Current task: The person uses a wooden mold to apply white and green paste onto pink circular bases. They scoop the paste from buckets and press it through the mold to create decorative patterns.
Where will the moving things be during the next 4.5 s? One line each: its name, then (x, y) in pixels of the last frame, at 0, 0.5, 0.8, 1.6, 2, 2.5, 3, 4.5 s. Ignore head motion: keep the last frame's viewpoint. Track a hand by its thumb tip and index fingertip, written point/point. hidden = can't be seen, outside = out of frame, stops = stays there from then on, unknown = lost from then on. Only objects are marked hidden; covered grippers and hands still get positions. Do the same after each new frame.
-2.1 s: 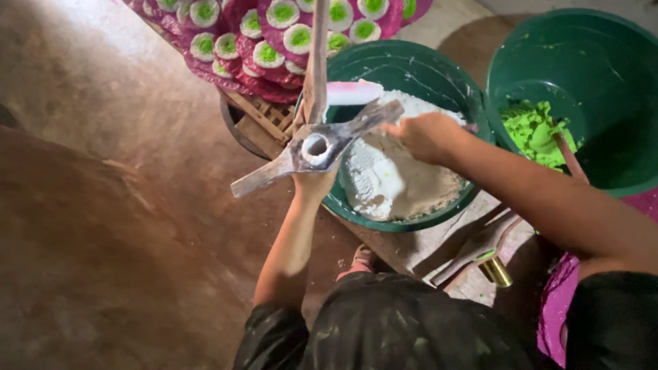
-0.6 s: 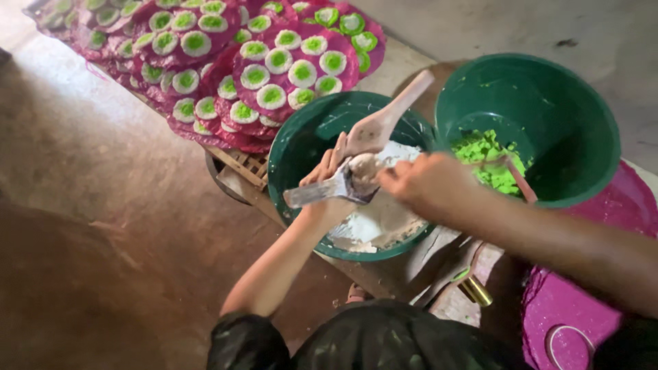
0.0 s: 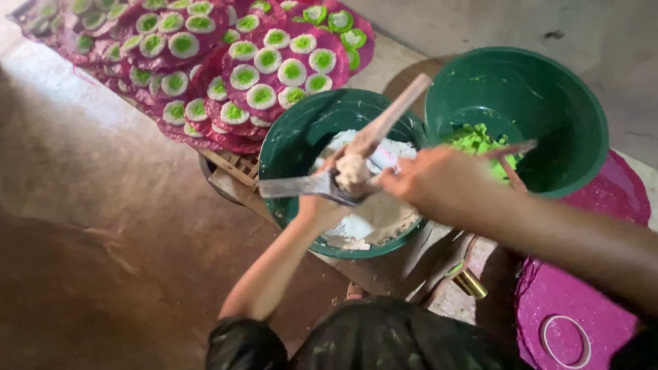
wooden dough press with brass nozzle: (350, 177) (350, 177) (330, 184) (346, 167) (320, 158) (332, 153) (318, 127) outside
wooden spatula with white paste: (458, 164) (448, 182) (445, 183) (439, 170) (353, 133) (386, 166) (376, 214) (380, 211)
left hand: (372, 195)/(346, 152) (363, 198)/(346, 151) (345, 181)/(313, 140) (357, 178)/(341, 134) (337, 157)/(297, 126) (337, 157)/(316, 125) (328, 163)/(334, 138) (580, 305)/(643, 255)
right hand: (413, 188)/(395, 177) (393, 198)/(383, 181) (444, 195)/(417, 177) (387, 182)/(381, 170) (396, 188)/(388, 154) (399, 201)/(392, 180) (382, 204)/(384, 166) outside

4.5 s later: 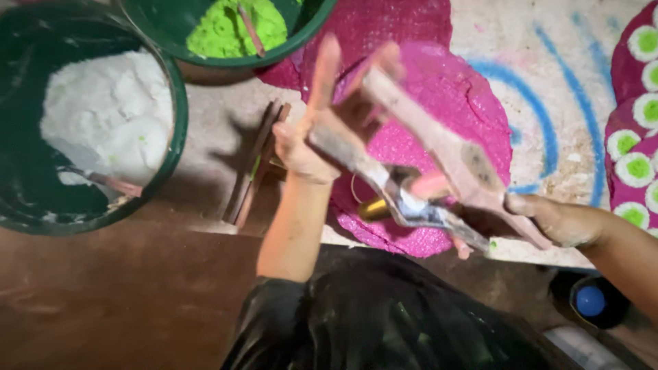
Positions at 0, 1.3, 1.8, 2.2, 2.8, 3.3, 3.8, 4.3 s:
wooden dough press with brass nozzle: (432, 190) (412, 158) (401, 168) (502, 163) (520, 157) (427, 134) (399, 119) (387, 110)
thin pale ring mold: (372, 190) (372, 190) (372, 190) (379, 175) (375, 135) stops
left hand: (317, 162)/(353, 58) (321, 99)/(337, 97) (299, 100)/(330, 96) (382, 194)/(382, 127) (377, 161)/(370, 92) (314, 55)/(352, 60) (311, 69)/(322, 73) (294, 41)/(310, 51)
right hand: (512, 201)/(460, 223) (459, 169)/(457, 187) (447, 176)/(447, 209) (589, 190)/(513, 202) (602, 193)/(504, 188) (470, 133)/(459, 177) (438, 121)/(446, 153) (421, 117)/(432, 153)

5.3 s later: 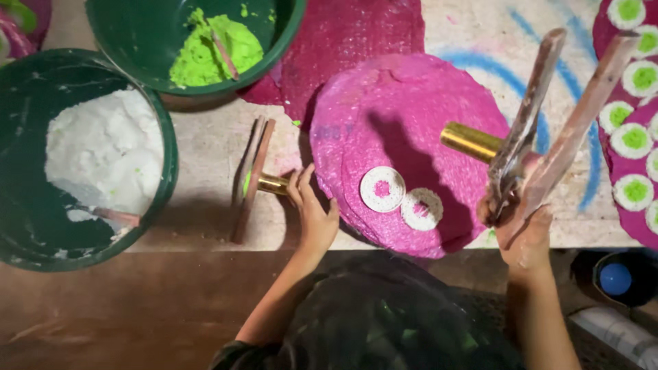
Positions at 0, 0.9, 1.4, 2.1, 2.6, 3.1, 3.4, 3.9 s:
wooden dough press with brass nozzle: (519, 164) (527, 164) (386, 132) (377, 116) (415, 130) (536, 167) (556, 175) (414, 333)
thin pale ring mold: (382, 189) (373, 147) (365, 148) (365, 148) (365, 148) (375, 152) (388, 103) (369, 103)
bright pink round mat: (409, 154) (393, 139) stops
left hand: (333, 199)/(309, 167) (374, 166)/(358, 105) (279, 80)/(305, 94) (284, 65)/(301, 84) (334, 90)/(361, 82) (373, 180)/(374, 113) (387, 129)/(392, 58) (408, 335)/(424, 305)
right hand: (558, 214)/(503, 178) (558, 216)/(505, 191) (423, 131)/(436, 163) (404, 122)/(419, 128) (467, 136)/(471, 155) (567, 211)/(515, 206) (555, 223)/(520, 217) (480, 333)/(486, 291)

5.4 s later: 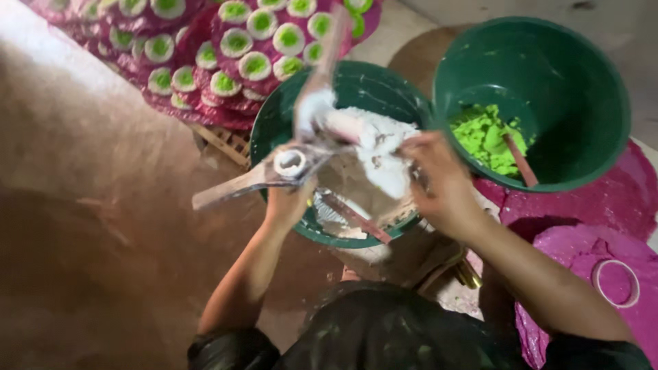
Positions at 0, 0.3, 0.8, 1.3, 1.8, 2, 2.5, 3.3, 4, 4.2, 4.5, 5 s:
wooden dough press with brass nozzle: (293, 156) (247, 163) (243, 163) (271, 145) (368, 168) (363, 178) (332, 153) (315, 139) (357, 155) (350, 171) (343, 171) (311, 152)
wooden spatula with white paste: (355, 217) (366, 214) (388, 209) (411, 204) (488, 158) (481, 163) (403, 128) (402, 206) (450, 150) (451, 178) (466, 168) (369, 148)
left hand: (313, 177)/(301, 152) (270, 166)/(253, 150) (270, 167)/(245, 149) (296, 149)/(276, 130) (395, 171)/(393, 155) (380, 179)/(373, 156) (351, 160)/(336, 131) (333, 153)/(315, 118) (360, 163)/(356, 121) (365, 171)/(365, 144) (354, 178)/(344, 151) (330, 147)/(314, 126)
right hand: (413, 179)/(395, 157) (339, 196)/(337, 193) (301, 185)/(300, 183) (408, 215)/(392, 206) (478, 175)/(460, 158) (464, 179)/(449, 169) (468, 186)/(436, 143) (412, 223)/(387, 186) (432, 177)/(421, 167) (400, 197)/(393, 185) (438, 188)/(425, 177) (410, 182)/(392, 153)

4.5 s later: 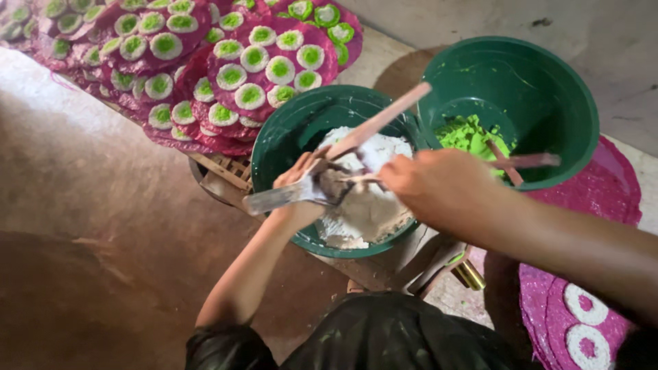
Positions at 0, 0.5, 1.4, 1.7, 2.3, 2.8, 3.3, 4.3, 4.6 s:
wooden dough press with brass nozzle: (329, 180) (297, 163) (290, 162) (289, 155) (319, 164) (446, 260) (562, 342) outside outside
wooden spatula with white paste: (442, 170) (353, 157) (418, 121) (406, 124) (374, 189) (340, 175) stops
thin pale ring mold: (611, 284) (611, 284) (611, 284) (611, 284) (611, 284) (611, 284) (611, 284) (611, 284) (551, 314)
bright pink round mat: (596, 303) (596, 303) (596, 303) (596, 303) (596, 303) (596, 303) (596, 303) (564, 341) (578, 342)
left hand: (339, 186)/(329, 161) (314, 157)/(299, 138) (289, 191)/(299, 163) (299, 190)/(306, 157) (338, 209)/(349, 167) (422, 265)/(425, 243) (539, 360)/(559, 346) (495, 322)/(478, 278) (508, 342)/(535, 322)
right hand: (413, 188)/(401, 178) (388, 184)/(369, 158) (437, 139)/(418, 112) (419, 143)/(404, 120) (381, 178)/(388, 137) (527, 303)/(527, 276) outside/(599, 332) outside outside

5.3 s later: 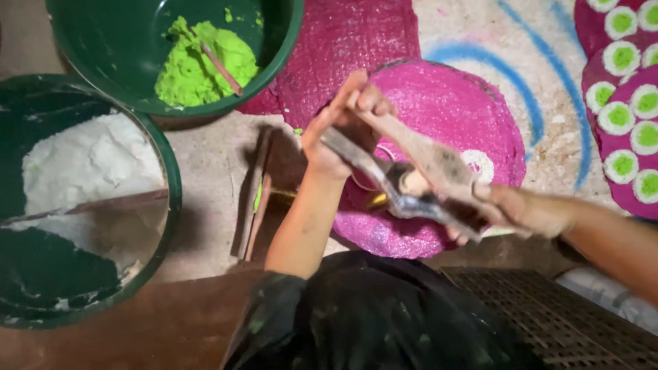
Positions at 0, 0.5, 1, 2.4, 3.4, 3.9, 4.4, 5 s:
wooden dough press with brass nozzle: (422, 180) (381, 157) (387, 137) (518, 143) (405, 104) (392, 97) (523, 91) (537, 149)
thin pale ring mold: (372, 168) (372, 168) (372, 168) (388, 118) stops
left hand: (316, 117)/(358, 82) (277, 108)/(298, 101) (294, 81)/(315, 79) (392, 142)/(384, 74) (319, 58)/(335, 64) (305, 37)/(324, 49) (397, 123)/(375, 79) (390, 141)/(382, 93)
right hand: (475, 187)/(442, 210) (423, 157)/(429, 199) (428, 147)/(441, 182) (586, 180)/(506, 172) (442, 105)/(454, 143) (426, 106)/(431, 137) (569, 120)/(520, 141) (564, 197)/(511, 187)

